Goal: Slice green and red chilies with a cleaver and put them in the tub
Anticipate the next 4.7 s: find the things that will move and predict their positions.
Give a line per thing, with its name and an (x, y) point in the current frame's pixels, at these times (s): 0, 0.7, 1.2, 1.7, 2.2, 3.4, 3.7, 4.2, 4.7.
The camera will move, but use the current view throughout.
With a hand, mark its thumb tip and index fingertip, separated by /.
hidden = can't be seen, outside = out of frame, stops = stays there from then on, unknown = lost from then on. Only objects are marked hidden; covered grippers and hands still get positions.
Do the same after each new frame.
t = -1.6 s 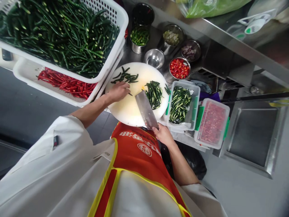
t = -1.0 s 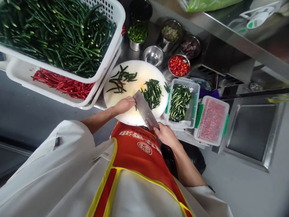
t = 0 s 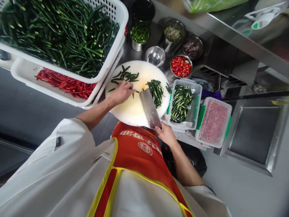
steel cleaver: (150, 109) (148, 115) (148, 107) (148, 113) (148, 114) (146, 114) (148, 115) (143, 111) (148, 111)
green chili: (133, 94) (136, 110) (135, 108) hidden hidden hidden hidden hidden hidden
green chili: (135, 90) (135, 94) (135, 94) (134, 92) (136, 108) hidden hidden hidden hidden
green chili: (120, 92) (120, 92) (120, 92) (120, 92) (120, 92) (135, 108) (135, 109) hidden hidden
green chili: (117, 84) (117, 84) (117, 84) (117, 84) (117, 84) (117, 84) (117, 84) (116, 85) (134, 104)
left hand: (132, 92)/(135, 91) (136, 108)/(136, 109) (134, 101)/(135, 102) (132, 92)/(133, 92) (135, 107)/(136, 108) (134, 108)/(135, 110) (134, 108)/(135, 109) (120, 91)/(124, 90) (133, 102)/(133, 104)
right hand: (156, 127)/(156, 128) (156, 130)/(157, 132) (155, 124)/(155, 126) (156, 130)/(156, 132) (158, 132)/(158, 134) (156, 130)/(156, 132) (158, 131)/(158, 133) (153, 128)/(153, 129) (156, 127)/(156, 129)

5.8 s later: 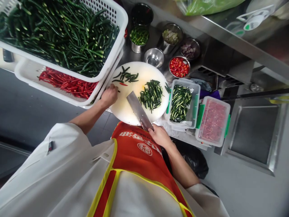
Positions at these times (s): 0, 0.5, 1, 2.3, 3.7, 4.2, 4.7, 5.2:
steel cleaver: (140, 112) (145, 108) (138, 103) (146, 114) (148, 110) (143, 112) (140, 107) (148, 107)
small red chili: (123, 84) (123, 84) (123, 84) (123, 84) hidden (133, 107) (133, 106) (132, 102)
green chili: (118, 91) (134, 108) (136, 109) hidden hidden hidden hidden hidden
left hand: (116, 92)/(117, 91) (134, 108)/(135, 109) stops
right hand: (150, 128)/(150, 130) (153, 126)/(153, 127) (146, 119)/(146, 121) (154, 129)/(154, 131) (155, 127)/(154, 129) (154, 128)/(154, 130) (147, 123)/(147, 124) (153, 124)/(153, 126)

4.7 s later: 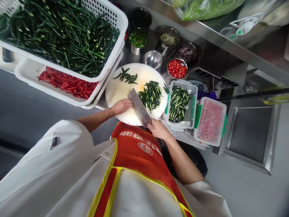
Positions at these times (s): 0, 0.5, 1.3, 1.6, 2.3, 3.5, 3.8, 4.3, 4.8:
steel cleaver: (140, 108) (147, 108) (142, 110) (142, 112) (144, 113) (137, 101) (145, 102) (145, 107) (144, 107)
green chili: hidden hidden (133, 85) (133, 85) (136, 85) (133, 106) (132, 98) hidden hidden
green chili: hidden hidden hidden hidden hidden hidden hidden (131, 81) (132, 98)
left hand: (131, 107)/(132, 108) (133, 95)/(133, 97) (131, 106)/(131, 107) (130, 107)/(131, 107) (134, 85)/(137, 85) (132, 105)/(132, 105) (130, 88)/(132, 89) (128, 82)/(128, 82) (131, 101)/(133, 101)
right hand: (147, 123)/(146, 124) (152, 124)/(153, 126) (150, 126)/(149, 127) (152, 127)/(151, 128) (154, 129)/(154, 132) (144, 118)/(144, 119) (150, 119)/(150, 121) (150, 123)/(150, 125) (150, 124)/(150, 127)

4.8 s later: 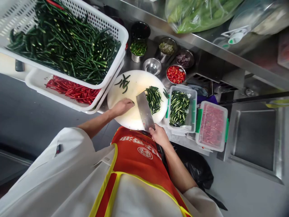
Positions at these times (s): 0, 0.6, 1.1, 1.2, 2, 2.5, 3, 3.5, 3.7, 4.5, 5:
green chili: (133, 103) (133, 107) (133, 109) (132, 109) hidden hidden hidden hidden hidden hidden hidden
green chili: (126, 90) (126, 90) (126, 90) (126, 90) (126, 90) (126, 90) (125, 90) (129, 100) (132, 112) (131, 109) hidden
green chili: hidden hidden hidden hidden hidden hidden hidden (127, 85) (127, 85) (127, 85) (129, 106)
left hand: (132, 106)/(134, 106) (132, 108)/(133, 109) (134, 105)/(134, 107) (134, 105)/(134, 107) (130, 111)/(132, 111) (130, 112)/(131, 113) (122, 92)/(123, 91) (128, 99)/(129, 101) (131, 111)/(133, 112) (128, 93)/(129, 94) (127, 104)/(128, 105)

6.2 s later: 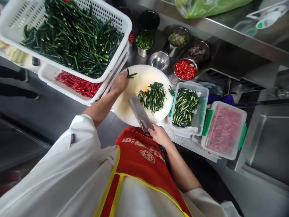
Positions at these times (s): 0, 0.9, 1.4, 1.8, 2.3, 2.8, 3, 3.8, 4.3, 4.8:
steel cleaver: (141, 114) (146, 111) (137, 100) (141, 116) (145, 109) (145, 112) (140, 104) (148, 111) (143, 111) (134, 102)
green chili: (128, 72) (136, 108) (134, 106) hidden hidden hidden hidden hidden hidden hidden
green chili: (133, 75) (133, 75) (133, 75) (136, 80) (135, 110) (134, 108) (135, 108) hidden hidden hidden
green chili: hidden (128, 74) (128, 74) (128, 74) (128, 74) (128, 74) (128, 74) (131, 85) (133, 108) (134, 110)
left hand: (128, 78)/(128, 75) (135, 111)/(134, 107) (134, 108)/(134, 106) (137, 83)/(138, 84) (134, 111)/(137, 111) (135, 110)/(136, 111) (135, 110)/(136, 111) (129, 87)/(130, 87) (133, 109)/(134, 110) (132, 110)/(133, 111)
right hand: (149, 128)/(150, 131) (158, 126)/(157, 124) (147, 115)/(146, 114) (154, 132)/(152, 132) (155, 126)/(154, 125) (155, 126)/(155, 126) (149, 120)/(149, 119) (156, 127)/(156, 127) (154, 126)/(153, 126) (143, 118)/(144, 117)

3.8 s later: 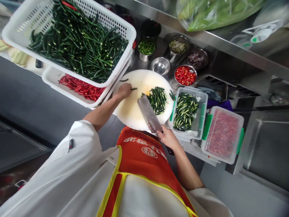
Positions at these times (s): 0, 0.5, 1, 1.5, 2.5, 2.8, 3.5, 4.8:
steel cleaver: (149, 115) (144, 115) (136, 106) (144, 115) (148, 111) (145, 115) (151, 103) (155, 118)
pile of sliced green chilies: (157, 100) (157, 100) (157, 100) (157, 100) (157, 100) (157, 100) (158, 100) (149, 97)
green chili: (133, 89) (135, 112) (135, 114) (132, 112) hidden hidden hidden hidden
green chili: (124, 80) (124, 80) (124, 80) (124, 80) (133, 110) (135, 111) (134, 111) hidden
left hand: (131, 91)/(131, 91) (135, 113)/(135, 114) (134, 114)/(135, 114) (126, 91)/(129, 89) (131, 110)/(134, 110) (134, 111)/(135, 112) (133, 111)/(135, 112) unknown
right hand: (158, 131)/(157, 131) (155, 130)/(155, 130) (145, 122)/(145, 121) (154, 131)/(154, 132) (156, 128)/(156, 129) (156, 130)/(156, 132) (155, 121)/(156, 123) (155, 127)/(155, 127)

